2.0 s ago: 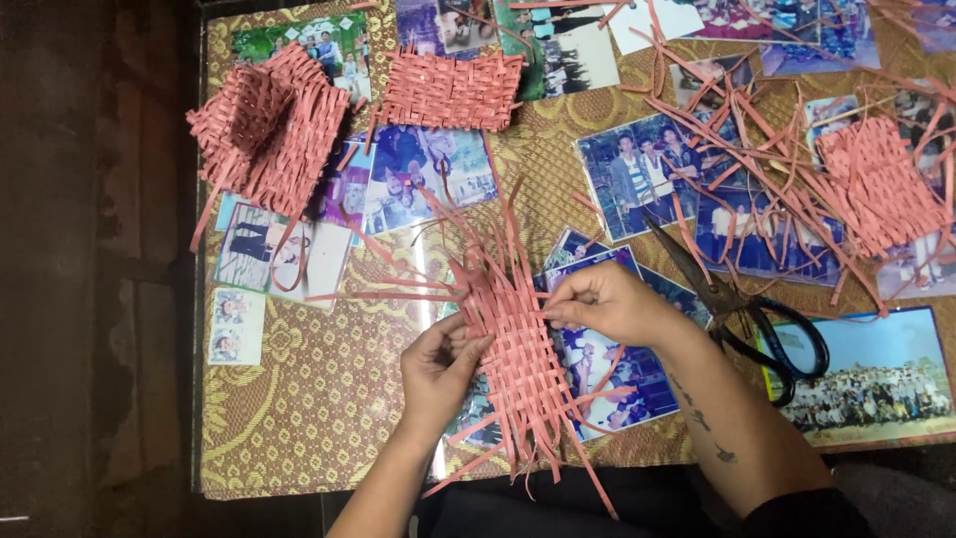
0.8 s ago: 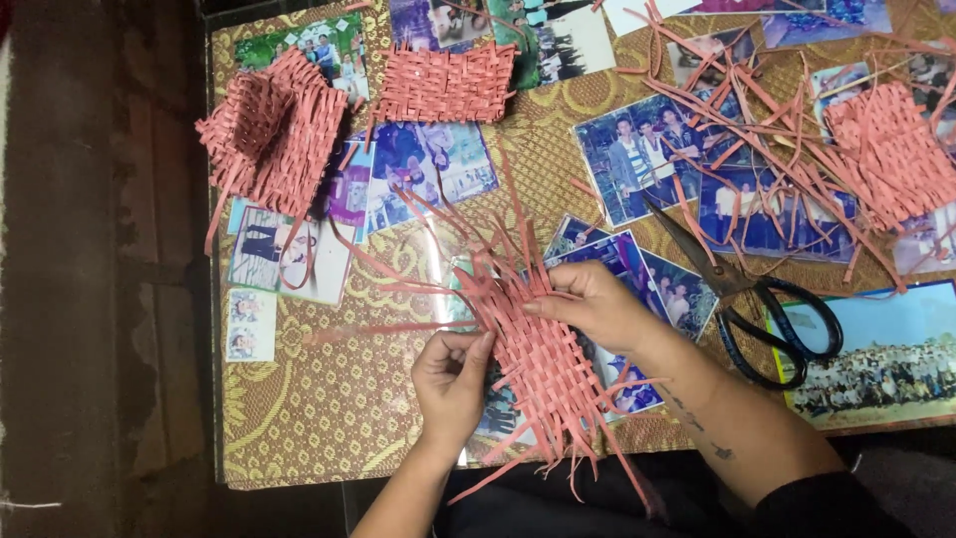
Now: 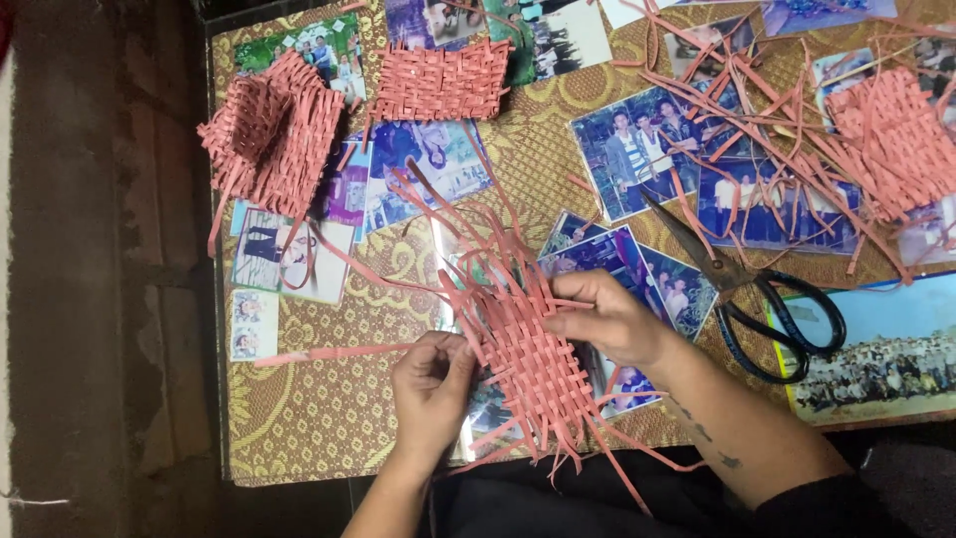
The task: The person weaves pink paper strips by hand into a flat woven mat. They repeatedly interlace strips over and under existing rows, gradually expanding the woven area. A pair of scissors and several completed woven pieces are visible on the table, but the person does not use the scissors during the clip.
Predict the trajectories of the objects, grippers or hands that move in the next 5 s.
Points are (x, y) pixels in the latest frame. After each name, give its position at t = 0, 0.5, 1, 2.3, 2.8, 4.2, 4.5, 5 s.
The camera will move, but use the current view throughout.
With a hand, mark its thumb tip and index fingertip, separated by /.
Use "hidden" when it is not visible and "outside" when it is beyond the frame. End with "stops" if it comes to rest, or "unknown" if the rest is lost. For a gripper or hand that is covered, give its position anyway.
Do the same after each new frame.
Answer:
pink woven mat with loose strip ends: (532, 356) (536, 362) (531, 361) (531, 376) (529, 340) (518, 323) (519, 328) (524, 334)
left hand: (471, 346)/(471, 351) (478, 358)/(479, 368) (485, 350)/(477, 362) (478, 375)/(469, 381) (505, 325)/(495, 313) (483, 320)/(470, 305) (486, 310)/(477, 310) (496, 316)/(485, 332)
right hand: (547, 325)/(560, 332) (549, 322)/(547, 342) (546, 322)/(547, 321) (543, 353)/(582, 371) (525, 336)/(553, 301) (520, 326)/(542, 281) (519, 325)/(534, 286) (521, 343)/(548, 292)

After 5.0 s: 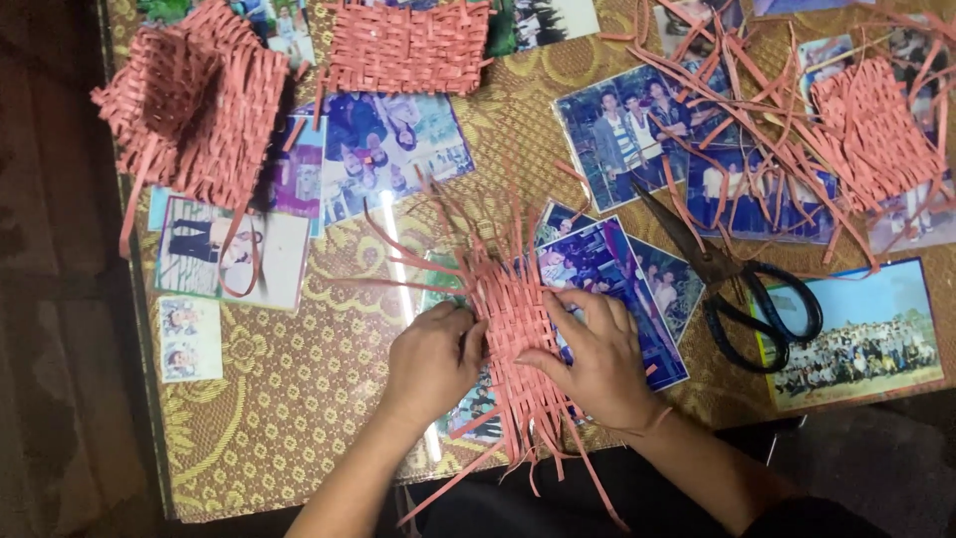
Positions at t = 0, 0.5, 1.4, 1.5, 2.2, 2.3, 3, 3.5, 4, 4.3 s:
pink woven mat with loose strip ends: (518, 344) (523, 343) (529, 349) (528, 352) (539, 387) (538, 390) (548, 418) (549, 407) (536, 406) (527, 377)
left hand: (487, 325)/(473, 341) (482, 326)/(469, 318) (486, 335)/(478, 352) (482, 339)/(476, 350) (513, 389)/(519, 389) (501, 402)/(516, 392) (515, 403)/(503, 441) (471, 442)/(480, 368) (467, 413)/(481, 399) (461, 379)/(466, 361)
right hand: (516, 354)/(543, 297) (520, 350)/(539, 296) (528, 362)/(545, 306) (527, 364)/(544, 308) (579, 347)/(561, 334) (578, 355)/(560, 339) (584, 379)/(592, 399) (593, 356)/(600, 376) (570, 352)/(585, 379) (555, 330)/(541, 335)

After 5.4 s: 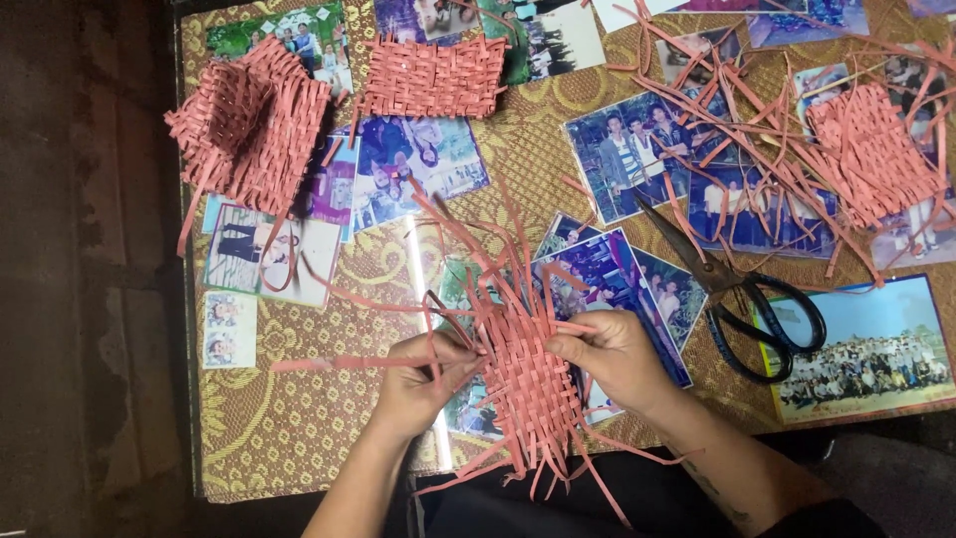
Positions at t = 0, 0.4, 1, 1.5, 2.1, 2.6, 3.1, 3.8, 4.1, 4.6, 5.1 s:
pink woven mat with loose strip ends: (529, 377) (529, 376) (529, 383) (531, 367) (527, 376) (524, 356) (523, 354) (516, 346) (519, 347) (527, 369) (532, 391)
left hand: (479, 366)/(471, 363) (478, 368)/(472, 365) (479, 357)/(468, 353) (480, 365)/(481, 337) (479, 365)/(480, 367) (478, 331)/(477, 322) (477, 328)/(475, 325) (471, 319)/(482, 317) (470, 323)/(477, 317) (478, 353)/(469, 346) (483, 400)/(477, 347)
right hand: (546, 341)/(551, 352) (541, 337)/(549, 347) (550, 344)/(559, 360) (551, 328)/(550, 327) (552, 343)/(557, 351) (541, 314)/(551, 319) (498, 337)/(477, 309) (514, 310)/(500, 301) (556, 292)/(557, 273) (553, 344)/(539, 344) (573, 359)/(562, 377)

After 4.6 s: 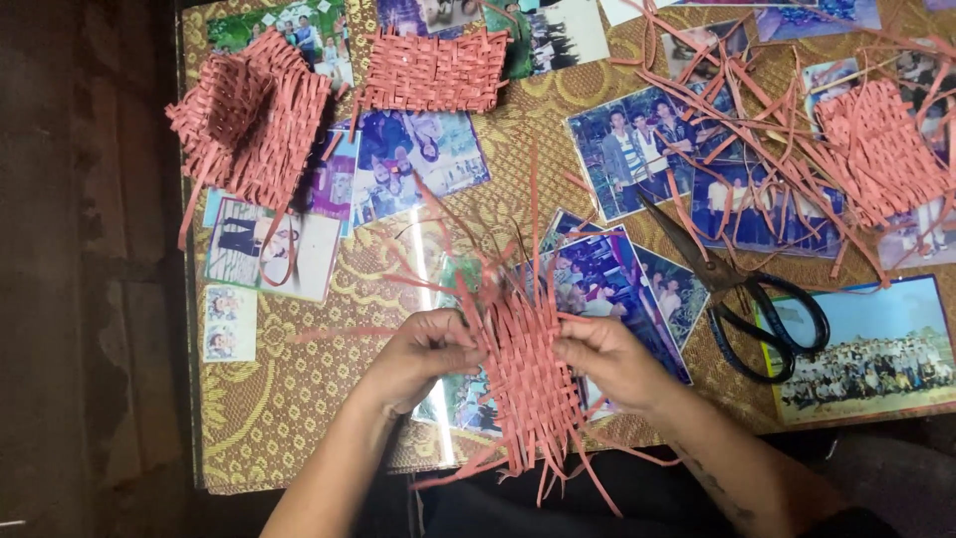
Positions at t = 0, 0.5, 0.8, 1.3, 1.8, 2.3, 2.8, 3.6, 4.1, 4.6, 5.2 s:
pink woven mat with loose strip ends: (530, 369) (535, 392) (534, 402) (529, 391) (524, 354) (517, 341) (516, 328) stops
left hand: (480, 353)/(472, 346) (485, 401)/(480, 347) (486, 412)/(496, 388) (489, 374)/(498, 369) (473, 321)/(449, 286) (474, 335)/(486, 319) (493, 349)/(501, 335) (498, 338)/(500, 326) (497, 324)/(494, 295) (503, 322)/(467, 301) (502, 318)/(469, 305)
right hand: (557, 344)/(543, 344) (577, 360)/(566, 378) (561, 361)/(563, 385) (556, 360)/(569, 379) (539, 315)/(538, 317) (513, 343)/(505, 314) (531, 326)/(520, 304) (526, 321)/(516, 304) (504, 318)/(513, 287) (507, 320)/(521, 288) (509, 318)/(529, 293)

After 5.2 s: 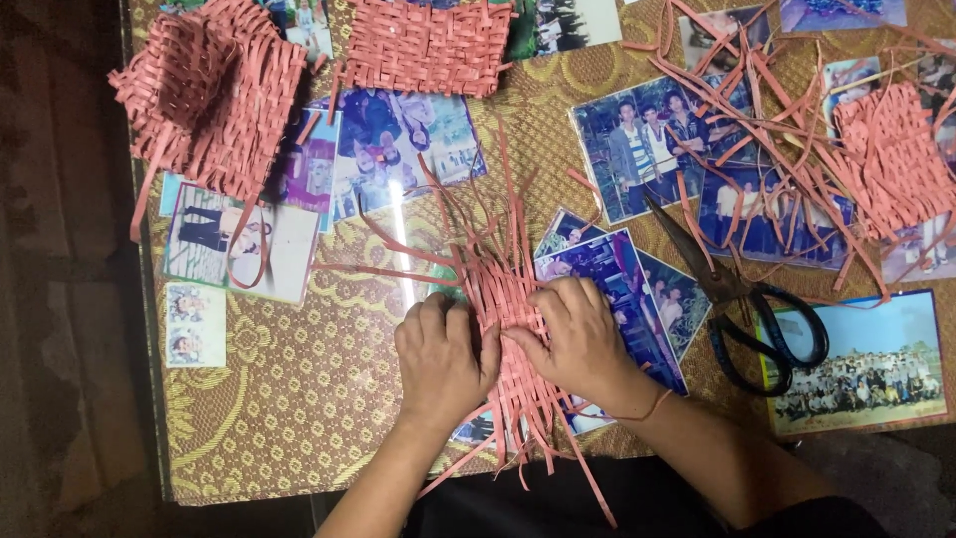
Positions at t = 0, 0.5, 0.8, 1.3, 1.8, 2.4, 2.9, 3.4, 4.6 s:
pink woven mat with loose strip ends: (511, 342) (512, 343) (506, 344) (505, 348) (508, 360) (503, 343) (504, 342) (500, 342) (474, 291)
left hand: (499, 328)/(463, 313) (498, 337)/(472, 316) (498, 336)/(469, 318) (485, 342)/(477, 336) (470, 385)/(469, 360) (497, 413)/(495, 374) (492, 413)/(491, 379) (472, 413)/(484, 380) (531, 335)/(507, 348)
right hand: (507, 332)/(530, 304) (506, 334)/(522, 303) (508, 338)/(506, 306) (510, 341)/(505, 322) (577, 342)/(573, 328) (531, 385)/(519, 374) (526, 386)/(522, 372) (505, 396)/(499, 373) (534, 415)/(521, 363)

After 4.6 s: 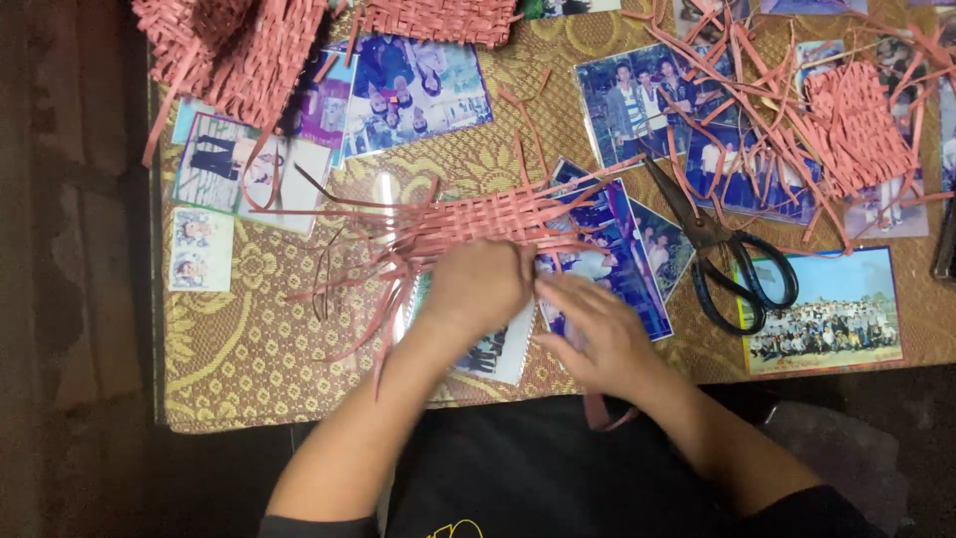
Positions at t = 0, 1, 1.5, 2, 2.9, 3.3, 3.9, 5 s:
pink woven mat with loose strip ends: (485, 223) (497, 236) (520, 225) (511, 206) (497, 213) (501, 235) (507, 232) (494, 222)
left hand: (538, 262)/(513, 281) (436, 319)/(437, 306) (503, 255)/(498, 227) (523, 190)/(488, 142) (499, 229)/(497, 191) (482, 230)/(424, 204) (508, 243)/(501, 225) (492, 215)/(461, 203)
right hand: (539, 337)/(529, 286) (568, 321)/(561, 300) (582, 287)/(565, 280) (602, 228)/(577, 216) (490, 226)/(504, 180) (522, 237)/(511, 197) (529, 206)/(523, 194) (517, 213)/(509, 190)

